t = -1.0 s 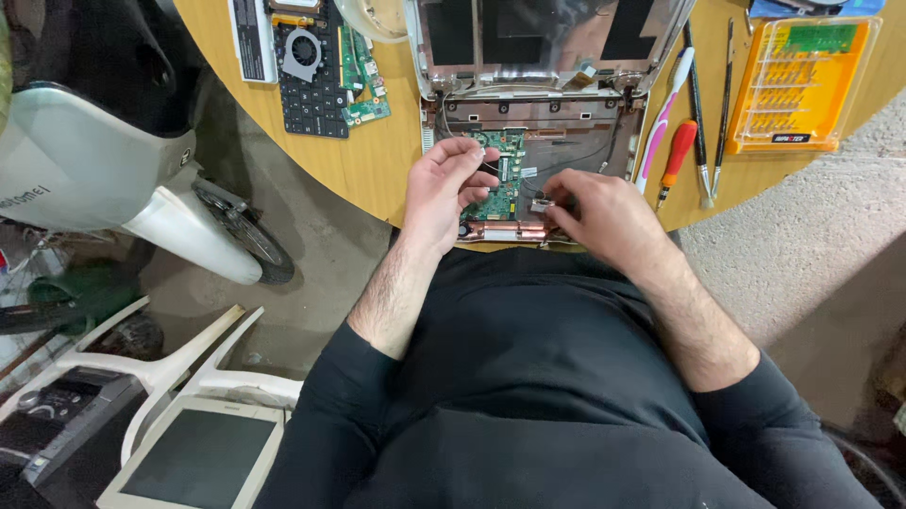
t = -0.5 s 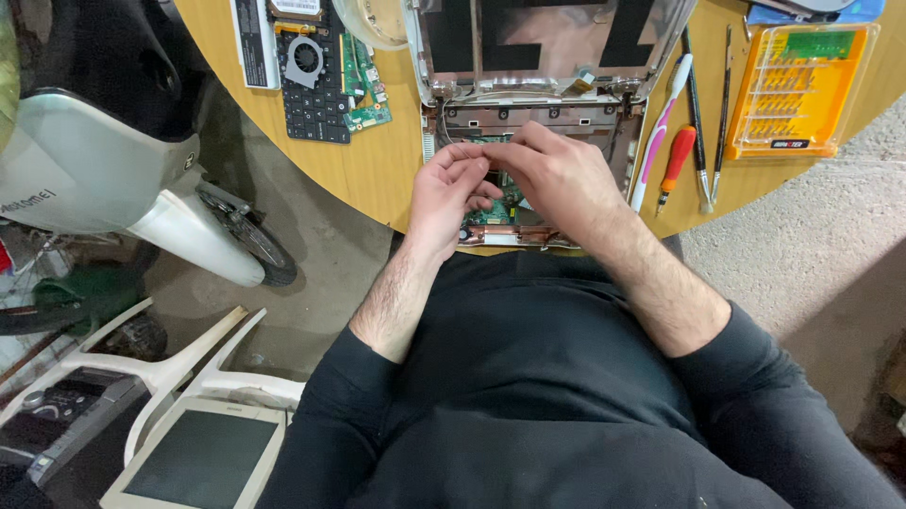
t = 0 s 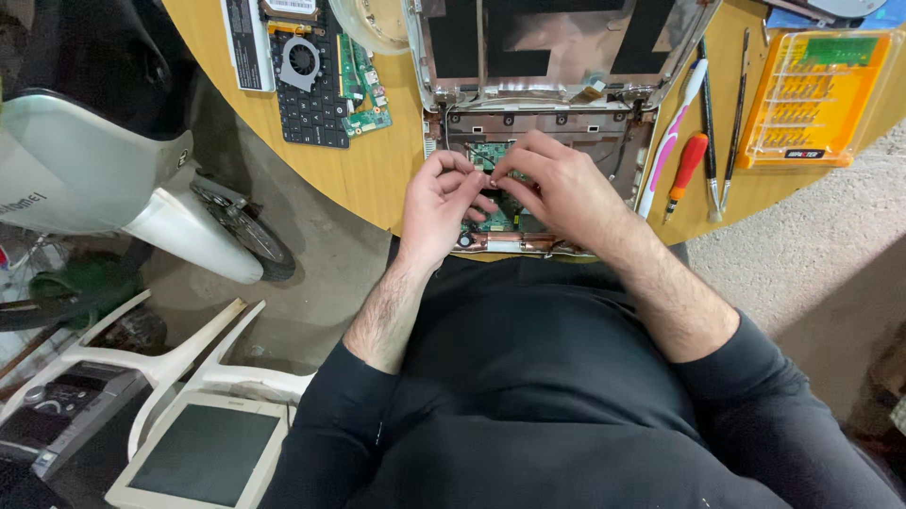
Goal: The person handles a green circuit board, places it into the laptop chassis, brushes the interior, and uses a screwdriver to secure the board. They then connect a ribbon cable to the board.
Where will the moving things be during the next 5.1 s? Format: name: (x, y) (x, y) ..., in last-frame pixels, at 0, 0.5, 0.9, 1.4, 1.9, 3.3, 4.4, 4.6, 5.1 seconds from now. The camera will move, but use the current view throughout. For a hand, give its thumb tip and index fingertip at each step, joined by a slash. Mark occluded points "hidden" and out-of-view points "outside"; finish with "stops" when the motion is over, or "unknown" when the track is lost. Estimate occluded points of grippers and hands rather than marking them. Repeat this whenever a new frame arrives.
thin black cable with white connector: (490, 180) (525, 145) (520, 153) (527, 152) (526, 154) (519, 157) (514, 168) stops
left hand: (480, 174)/(472, 167) (469, 170)/(465, 150) (502, 172)/(495, 153) (516, 171)/(511, 152) (513, 168)/(507, 157) (504, 184)/(503, 161) (511, 174)/(505, 165) (509, 164)/(506, 145) (518, 169)/(510, 167)
right hand: (501, 176)/(499, 174) (538, 150)/(532, 151) (530, 151)/(527, 152) (538, 150)/(532, 150) (539, 152)/(535, 149) (528, 155)/(525, 156) (526, 172)/(523, 171) (527, 169)/(529, 171) (527, 164)/(532, 171)

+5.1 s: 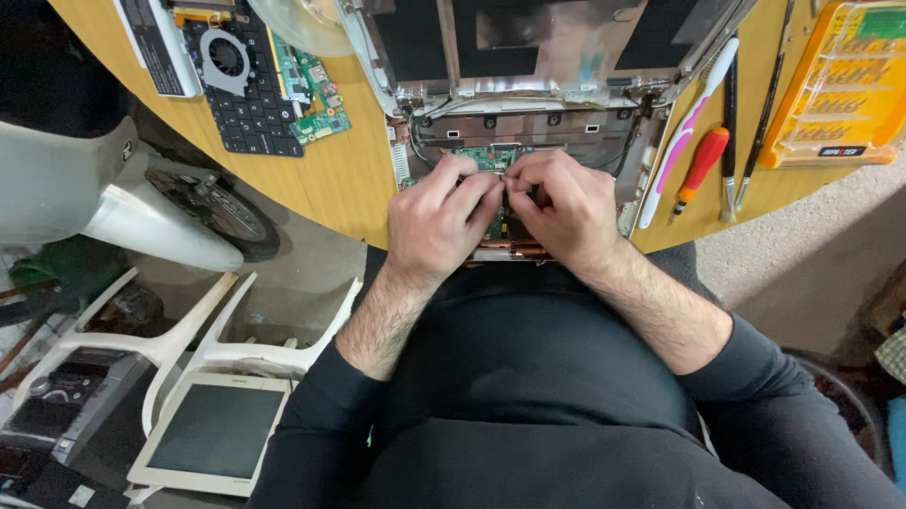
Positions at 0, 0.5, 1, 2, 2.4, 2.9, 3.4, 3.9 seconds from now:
thin black cable with white connector: (503, 177) (469, 185) (460, 191) (418, 169) (408, 169) (401, 172) (481, 173) (500, 166)
left hand: (501, 183)/(491, 180) (460, 188)/(472, 182) (460, 196)/(463, 204) (413, 183)/(415, 167) (398, 173)/(402, 161) (396, 171)/(395, 163) (472, 179)/(481, 164) (493, 177)/(499, 158)
right hand: (512, 172)/(518, 185) (514, 191)/(510, 190) (497, 216)/(483, 188) (490, 219)/(474, 185) (483, 220)/(467, 187) (482, 221)/(468, 187) (486, 224)/(476, 191) (506, 211)/(499, 180)

